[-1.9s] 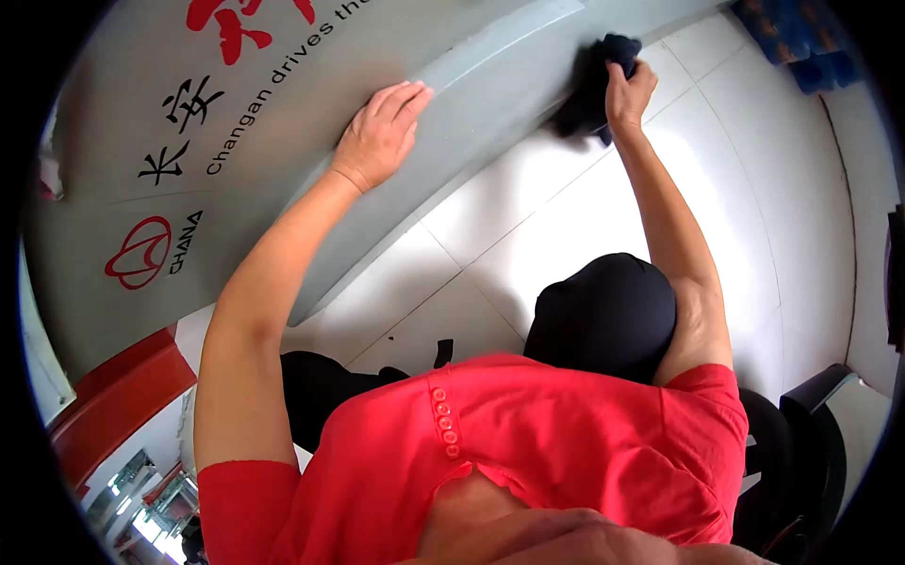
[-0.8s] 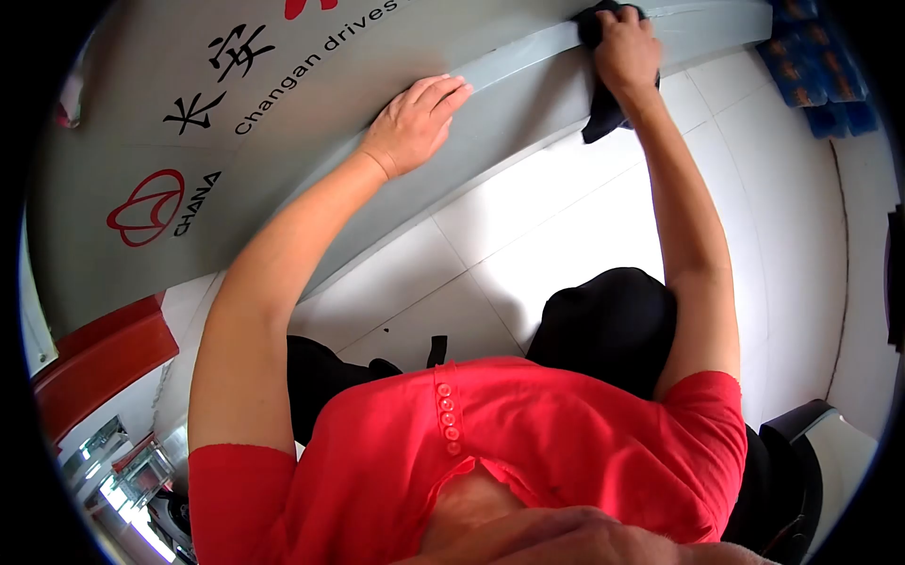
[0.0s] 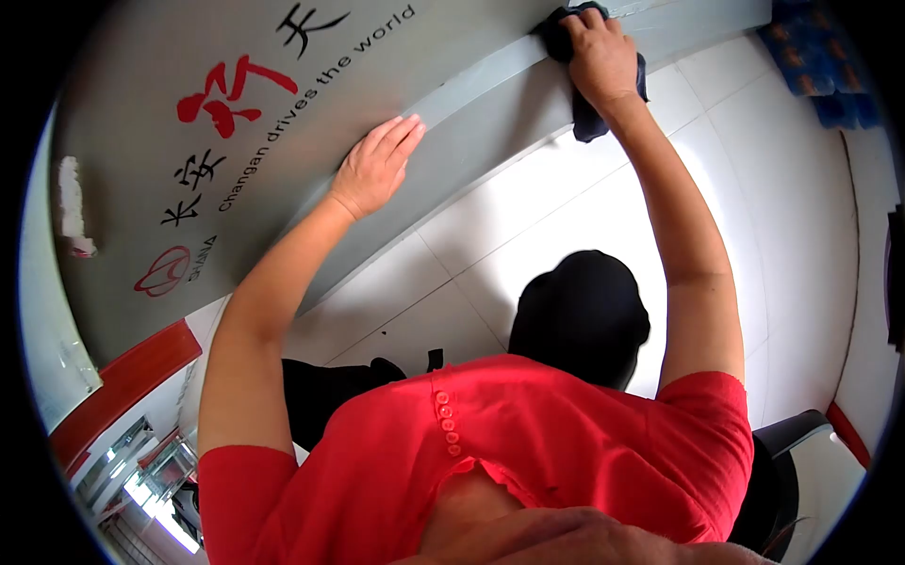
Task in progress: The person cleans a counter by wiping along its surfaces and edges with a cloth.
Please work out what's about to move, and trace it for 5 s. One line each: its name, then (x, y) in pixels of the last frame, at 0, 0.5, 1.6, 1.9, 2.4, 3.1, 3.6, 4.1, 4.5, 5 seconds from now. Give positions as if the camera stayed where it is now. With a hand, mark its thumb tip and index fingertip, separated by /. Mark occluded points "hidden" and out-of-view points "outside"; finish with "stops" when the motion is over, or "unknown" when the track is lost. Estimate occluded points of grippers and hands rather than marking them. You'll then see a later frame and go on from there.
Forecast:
dark blue cloth: (583, 73) (586, 63) (562, 63) (575, 67) (583, 76) (589, 58) (603, 42) (594, 51) (595, 54) (594, 64)
left hand: (398, 157)/(422, 123) (392, 163)/(421, 119) (474, 114)/(497, 77) (494, 101)/(510, 64) (494, 100)/(514, 65) (494, 102)/(516, 62) (526, 101)/(526, 45) (539, 108)/(531, 49) (542, 113)/(532, 48) (572, 92)/(530, 40)

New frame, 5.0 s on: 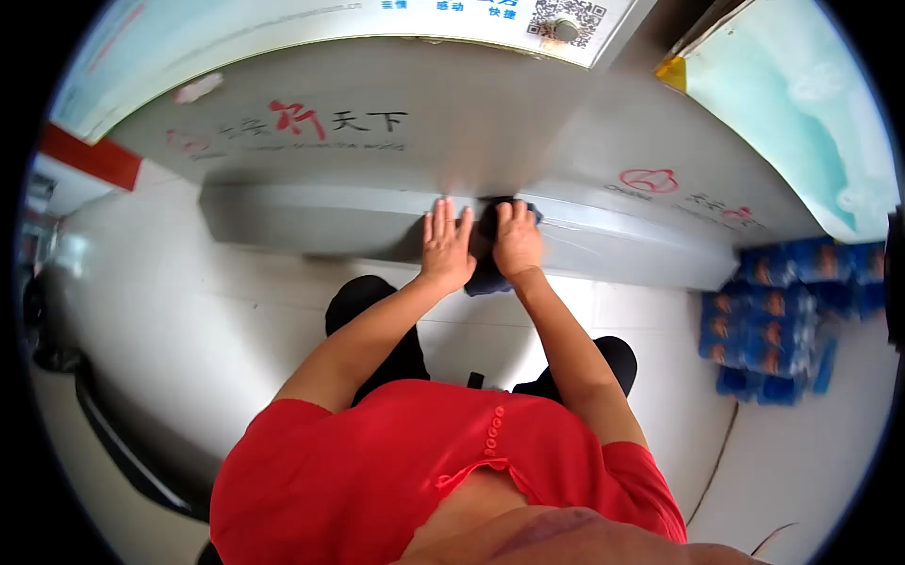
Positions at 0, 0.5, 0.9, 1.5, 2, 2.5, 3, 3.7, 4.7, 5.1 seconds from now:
dark blue cloth: (495, 247) (501, 246) (495, 251) (503, 249) (536, 257) (595, 140) (508, 188) (568, 177) (583, 200) (567, 192)
left hand: (467, 255)/(467, 208) (486, 249)/(472, 205) (469, 247)/(473, 207) (473, 271)/(476, 231) (475, 230)/(473, 198) (463, 227)/(454, 200) (459, 229)/(452, 203) (465, 226)/(459, 201) (458, 226)/(452, 204) (456, 223)/(452, 203)
right hand: (504, 230)/(504, 211) (497, 237)/(505, 210) (499, 231)/(504, 211) (505, 234)/(502, 210) (528, 241)/(524, 211) (607, 97)/(684, 23) (516, 194)/(500, 163) (588, 161)/(573, 128) (601, 179)/(594, 141) (584, 185)/(566, 150)

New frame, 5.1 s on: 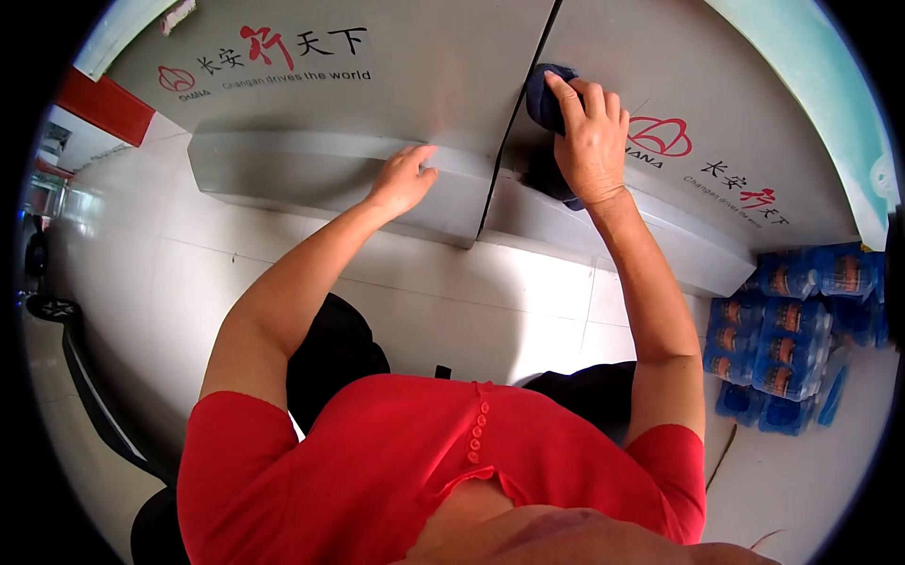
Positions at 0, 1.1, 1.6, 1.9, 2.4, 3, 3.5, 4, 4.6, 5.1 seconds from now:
dark blue cloth: (554, 130) (544, 139) (507, 204) (448, 206) (420, 217) (222, 186) (267, 174) (429, 229) (336, 221) (443, 238)
left hand: (432, 171)/(431, 151) (403, 162)/(402, 149) (341, 134)/(346, 133) (455, 157)/(462, 147) (420, 133)/(437, 144) (181, 163)/(183, 170) (268, 142)/(256, 144) (454, 254)/(471, 232) (353, 211)/(331, 187) (458, 252)/(465, 231)
right hand: (576, 125)/(551, 77) (588, 122)/(564, 76) (524, 173)/(489, 149) (475, 162)/(486, 123) (430, 190)/(448, 133) (531, 255)/(522, 234) (537, 247)/(527, 226) (544, 256)/(532, 235) (548, 267)/(534, 246) (541, 265)/(527, 243)

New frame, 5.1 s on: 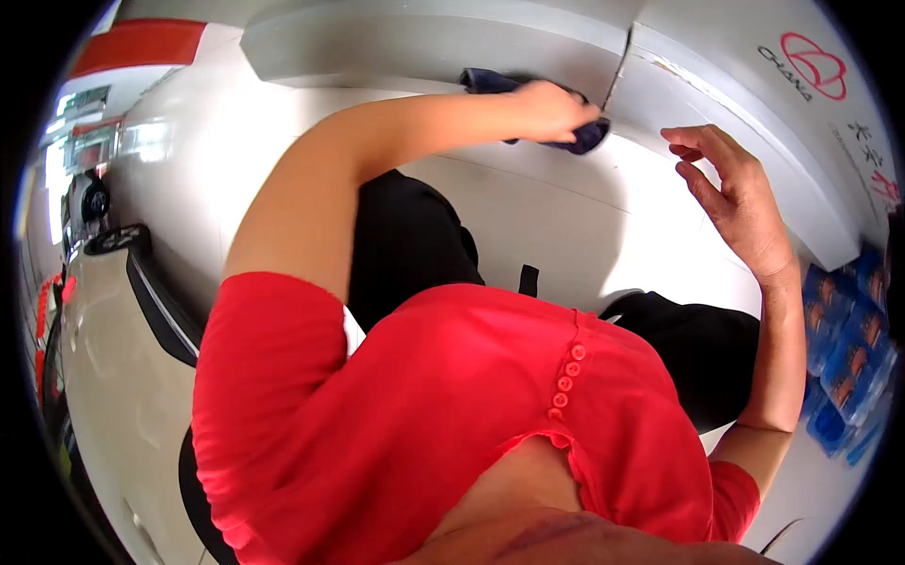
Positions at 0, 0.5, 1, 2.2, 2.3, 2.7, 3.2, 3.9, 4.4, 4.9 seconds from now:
dark blue cloth: (552, 116) (547, 91) (649, 159) (729, 95) (756, 116) (825, 212) (840, 255) (738, 232) (810, 236) (789, 195)
left hand: (569, 134)/(578, 111) (577, 116)/(577, 89) (648, 79)/(657, 98) (581, 53)/(598, 28) (584, 52)/(604, 29) (592, 48)/(602, 28) (576, 51)/(586, 27) (572, 49)/(588, 26) (580, 49)/(594, 27) (582, 48)/(592, 26)
right hand: (685, 168)/(673, 135) (657, 235)/(649, 212) (683, 166)/(699, 115) (733, 112)/(713, 75) (760, 139)/(748, 102) (825, 225)/(835, 192) (854, 249)/(860, 242) (748, 226)/(759, 236) (818, 231)/(825, 241) (793, 199)/(814, 188)

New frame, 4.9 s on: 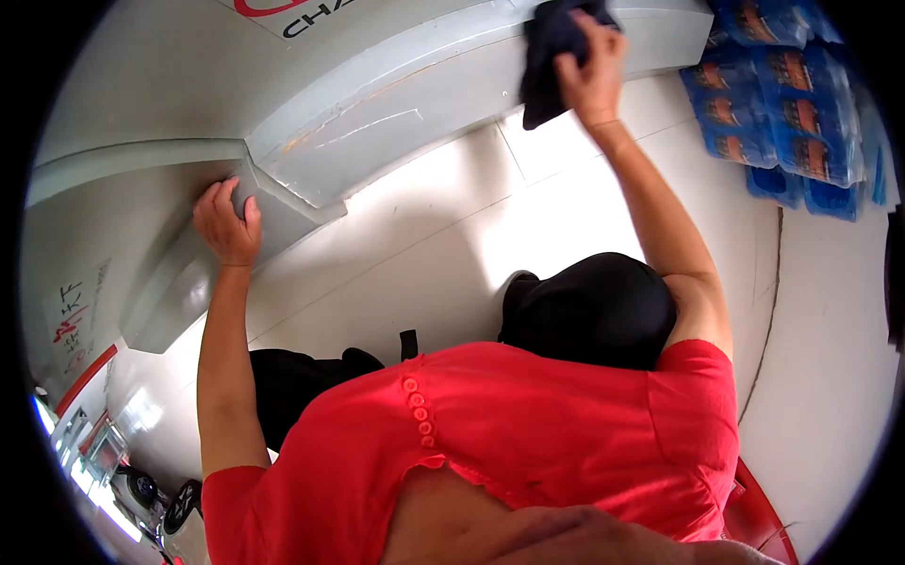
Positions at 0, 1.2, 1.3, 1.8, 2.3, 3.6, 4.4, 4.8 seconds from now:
dark blue cloth: (554, 59) (606, 85) (564, 94) (553, 114) (499, 145) (295, 154) (302, 164) (424, 186)
left hand: (250, 195)/(233, 178) (251, 194)/(234, 177) (251, 194)/(234, 177) (250, 193)/(233, 174) (251, 194)/(234, 176) (220, 301)/(219, 281) (220, 314)/(222, 293) (224, 318)/(226, 296)
right hand: (565, 56)/(574, 19) (644, 62)/(662, 81) (611, 73)/(622, 93) (572, 98)/(559, 105) (535, 109)/(522, 110) (321, 139)/(262, 141) (321, 141)/(265, 124) (416, 187)/(397, 194)

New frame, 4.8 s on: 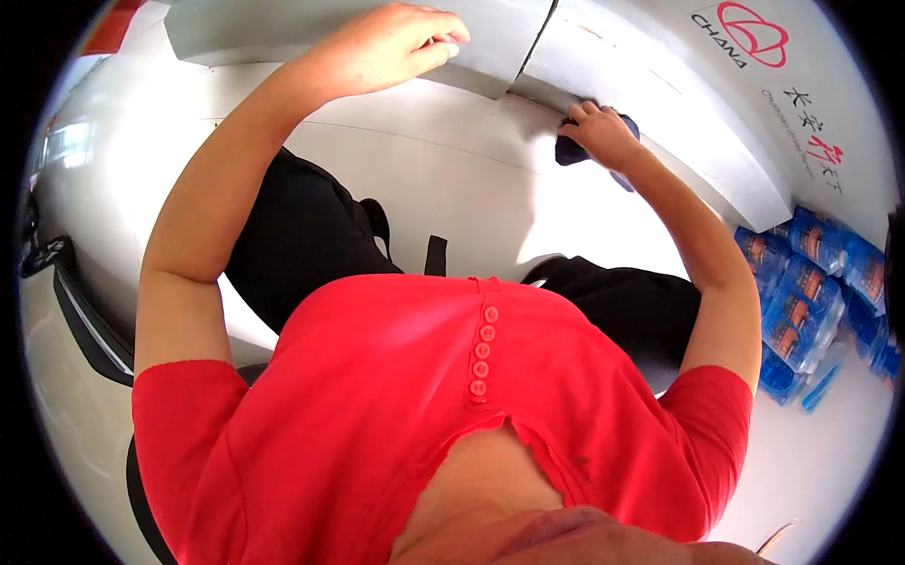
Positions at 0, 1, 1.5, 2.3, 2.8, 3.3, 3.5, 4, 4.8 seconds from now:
dark blue cloth: (587, 144) (557, 40) (575, 109) (562, 108) (561, 43) (610, 64) (562, 43) (676, 109) (746, 190)
left hand: (456, 45)/(461, 37) (450, 52)/(454, 47) (451, 61)/(454, 54) (451, 63)/(451, 58) (440, 55)/(440, 50) (421, 51)/(423, 50) (436, 58)/(440, 53) (426, 53)/(430, 50) (446, 1)/outside
right hand: (582, 139)/(561, 130) (571, 38)/(595, 5) (578, 95)/(566, 58) (566, 109)/(547, 84) (576, 39)/outside (630, 75)/(617, 31) (577, 53)/(556, 3) (702, 114)/(701, 80) (760, 191)/(774, 177)

